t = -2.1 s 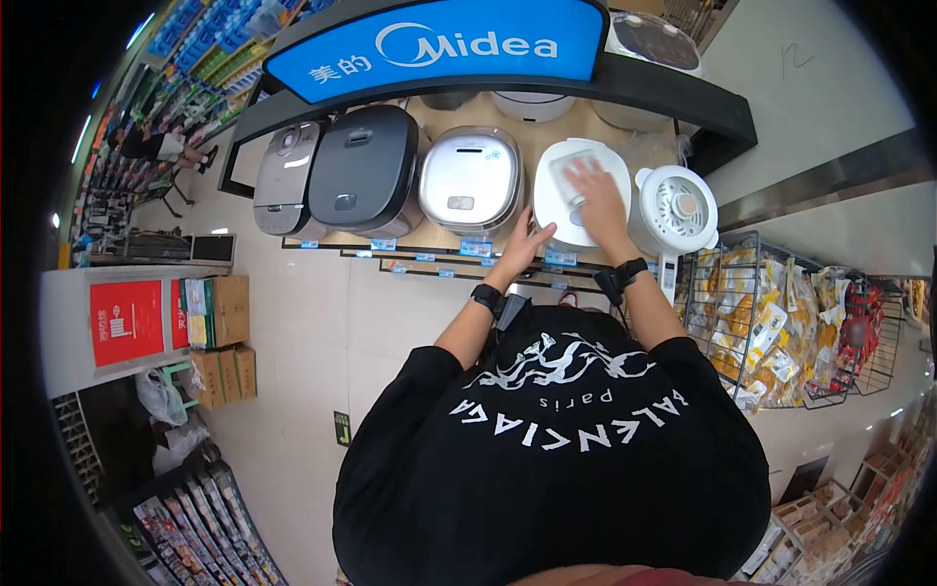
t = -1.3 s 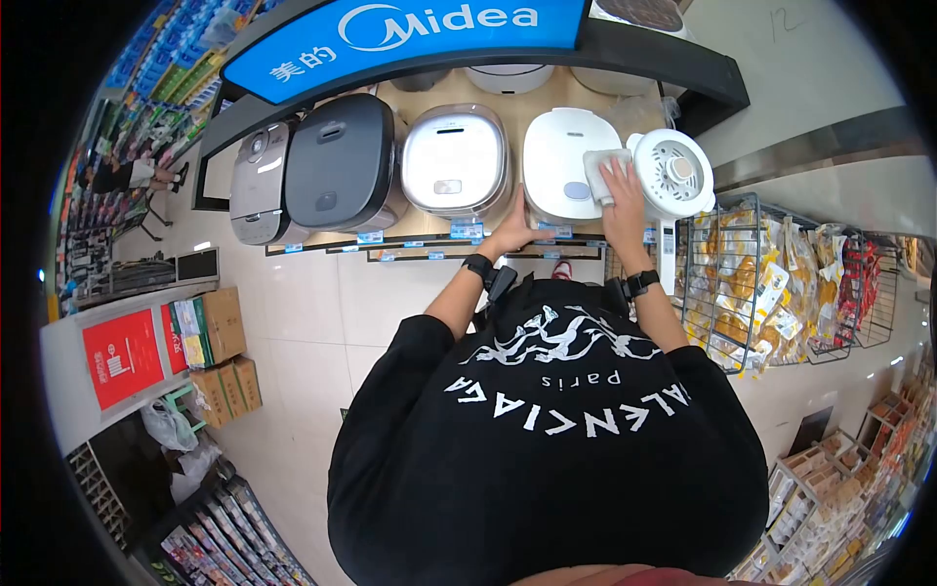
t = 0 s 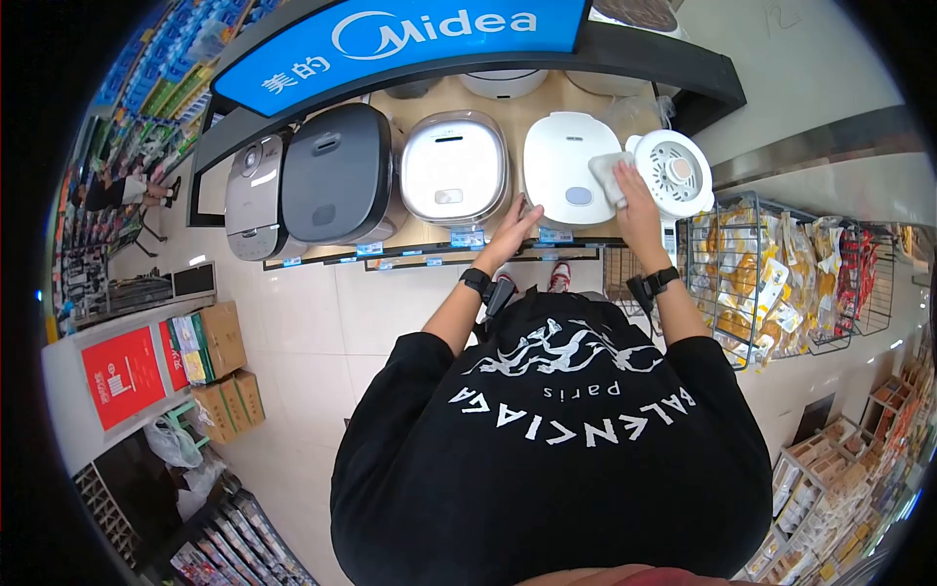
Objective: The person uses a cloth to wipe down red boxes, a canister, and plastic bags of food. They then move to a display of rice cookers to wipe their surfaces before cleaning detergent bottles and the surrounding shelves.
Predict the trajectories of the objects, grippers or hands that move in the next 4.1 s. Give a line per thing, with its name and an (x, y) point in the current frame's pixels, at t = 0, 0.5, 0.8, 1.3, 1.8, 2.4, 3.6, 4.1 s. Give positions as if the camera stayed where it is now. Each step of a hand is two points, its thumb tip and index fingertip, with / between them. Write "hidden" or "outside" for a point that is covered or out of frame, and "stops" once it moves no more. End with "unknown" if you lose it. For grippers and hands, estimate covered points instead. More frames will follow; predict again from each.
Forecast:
white-grey cleaning cloth: (611, 176) (529, 143) (533, 210) (613, 206) (596, 230) (611, 198) (661, 55) (665, 37)
left hand: (540, 207)/(524, 199) (539, 207)/(526, 198) (543, 239)/(536, 202) (545, 231)/(522, 193) (547, 226)/(524, 191) (521, 206)/(522, 196) (537, 250)/(526, 219) (529, 257)/(518, 231)
right hand: (626, 196)/(616, 167) (548, 168)/(524, 141) (558, 229)/(530, 208) (622, 224)/(614, 198) (602, 250)/(597, 227) (616, 219)/(617, 192) (662, 78)/(665, 48) (664, 60)/(667, 40)

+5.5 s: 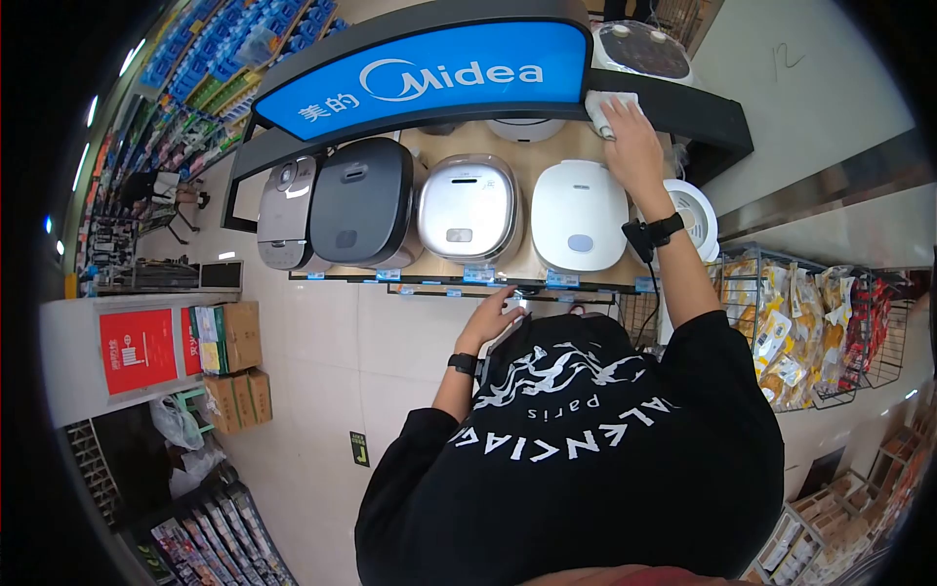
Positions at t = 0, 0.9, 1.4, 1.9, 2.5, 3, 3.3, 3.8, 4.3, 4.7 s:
white-grey cleaning cloth: (606, 110) (493, 115) (457, 115) (470, 113) (434, 179) (443, 246) (494, 186) (429, 220) (459, 194) (459, 221)
left hand: (523, 310)/(516, 285) (469, 199)/(463, 168) (424, 232)/(425, 210) (410, 252)/(411, 231) (390, 245)/(385, 223) (420, 244)/(423, 231) (438, 252)/(425, 219) (443, 254)/(421, 213) stops
right hand: (612, 134)/(605, 104) (488, 132)/(483, 107) (459, 124)/(458, 109) (468, 120)/(471, 107) (444, 160)/(436, 152) (441, 238)/(448, 220) (495, 200)/(500, 175) (445, 233)/(421, 207) (471, 214)/(453, 185) (470, 232)/(456, 211)

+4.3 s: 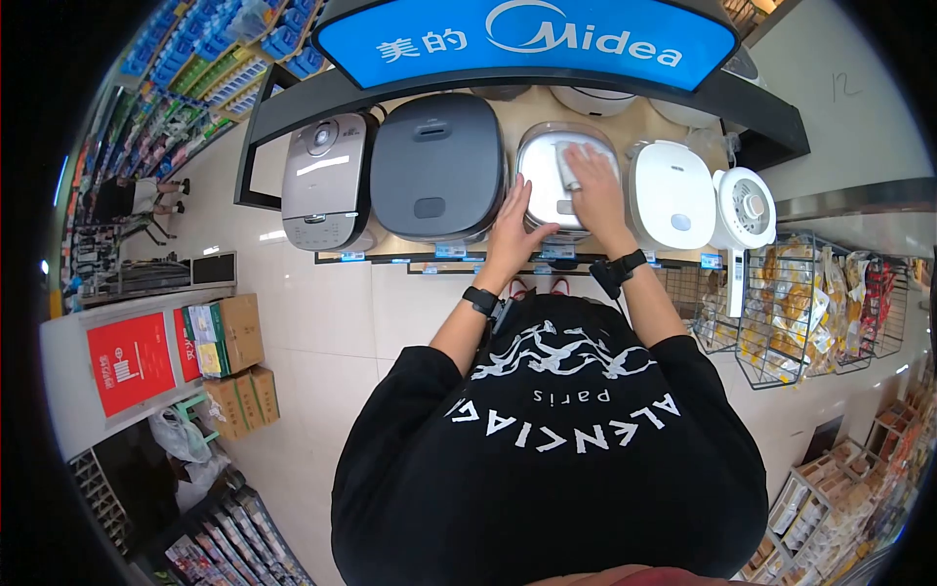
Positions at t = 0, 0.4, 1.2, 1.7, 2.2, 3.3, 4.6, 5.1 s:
white-grey cleaning cloth: (572, 164) (580, 193) (553, 231) (521, 191) (582, 143) (644, 94) (531, 221) (537, 231)
left hand: (555, 228)/(526, 181) (555, 227)/(526, 181) (540, 231)/(516, 174) (540, 219)/(505, 181) (539, 216)/(513, 182) (540, 218)/(513, 184) (521, 226)/(510, 209) (454, 237)/(465, 233)
right hand: (583, 186)/(567, 154) (590, 206)/(579, 182) (561, 249)/(546, 233) (531, 192)/(511, 174) (587, 149)/(579, 133) (651, 110)/(647, 82) (527, 221)/(519, 211) (536, 220)/(530, 213)

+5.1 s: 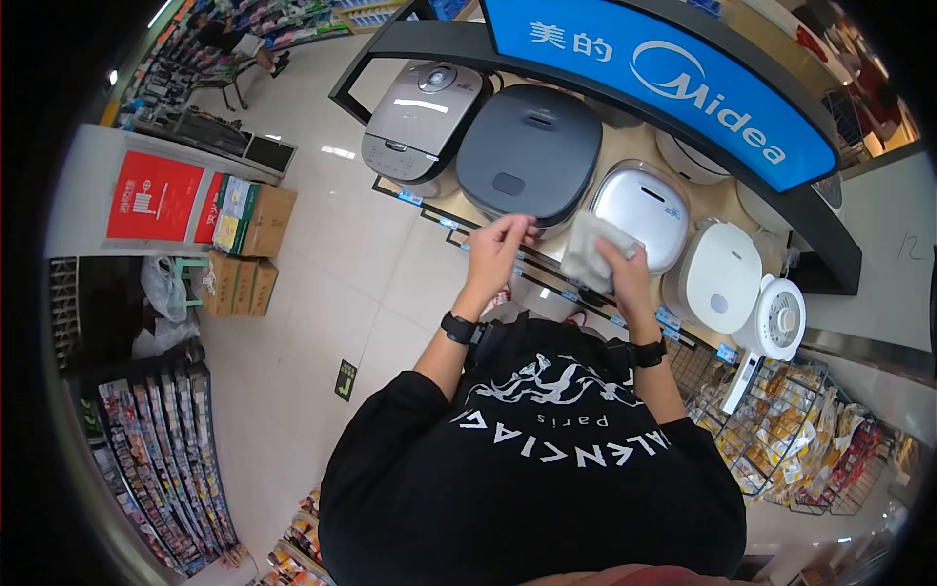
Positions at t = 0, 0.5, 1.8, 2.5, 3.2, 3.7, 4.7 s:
white-grey cleaning cloth: (596, 251) (549, 170) (460, 165) (570, 117) (554, 138) (531, 107) (491, 104)
left hand: (524, 220)/(533, 221) (477, 197)/(475, 167) (456, 193)/(439, 147) (501, 152)/(493, 118) (501, 152)/(493, 119) (498, 148)/(474, 114) (493, 152)/(464, 113)
right hand: (600, 240)/(597, 232) (545, 196)/(539, 152) (457, 193)/(441, 156) (551, 125)/(572, 100) (544, 158)/(549, 124) (513, 128)/(520, 95) (480, 123)/(479, 97)

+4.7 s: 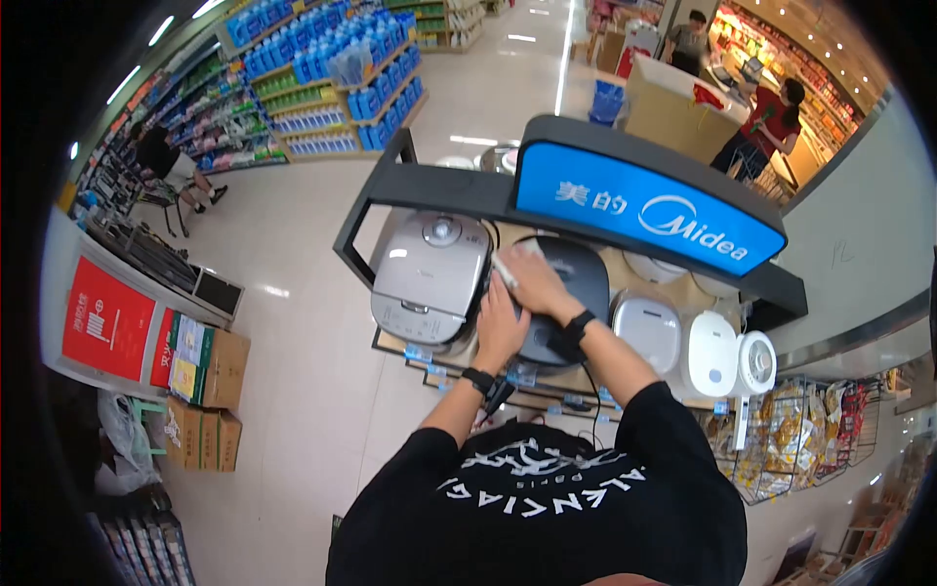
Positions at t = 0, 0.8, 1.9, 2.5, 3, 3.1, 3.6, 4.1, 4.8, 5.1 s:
white-grey cleaning cloth: (514, 261) (585, 284) (598, 328) (520, 336) (438, 341) (458, 321) (445, 334) (451, 332) (366, 307) (388, 330)
left hand: (527, 309)/(494, 272) (530, 307)/(500, 275) (525, 303)/(500, 275) (440, 394)/(444, 373) (391, 383)/(391, 364) (391, 377)/(390, 355) (385, 335)/(369, 304) (380, 314)/(374, 288) (367, 331)/(377, 302) (370, 316)/(373, 289)
right hand: (507, 281)/(500, 254) (578, 304)/(577, 273) (590, 344)/(596, 312) (502, 346)/(514, 317) (439, 336)/(448, 327) (457, 321)/(468, 309) (448, 352)/(439, 321) (448, 350)/(445, 317) (369, 334)/(359, 297) (396, 352)/(384, 317)

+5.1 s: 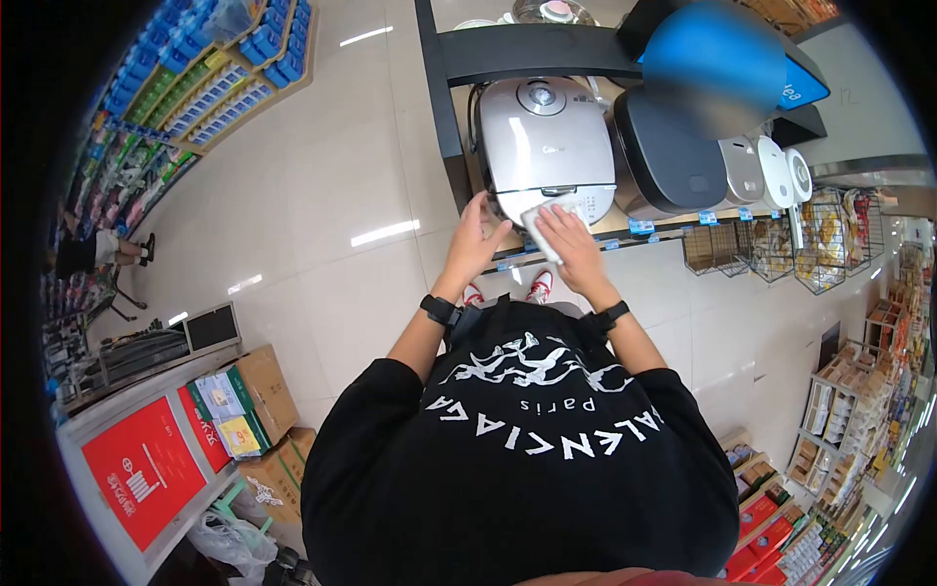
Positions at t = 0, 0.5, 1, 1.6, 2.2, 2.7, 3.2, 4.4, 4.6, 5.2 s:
white-grey cleaning cloth: (548, 230) (597, 164) (508, 178) (561, 130) (540, 169) (577, 109) (552, 99) (561, 151) (576, 122) (536, 92)
left hand: (510, 224)/(484, 192) (524, 211)/(486, 175) stops
right hand: (565, 251)/(540, 218) (592, 184)/(592, 147) (523, 200)/(495, 173) (558, 149)/(557, 113) (556, 196)/(526, 165) (574, 127)/(578, 93) (555, 119)/(554, 84) (580, 168)/(552, 134) (585, 144)/(567, 107) (537, 105)/(533, 74)

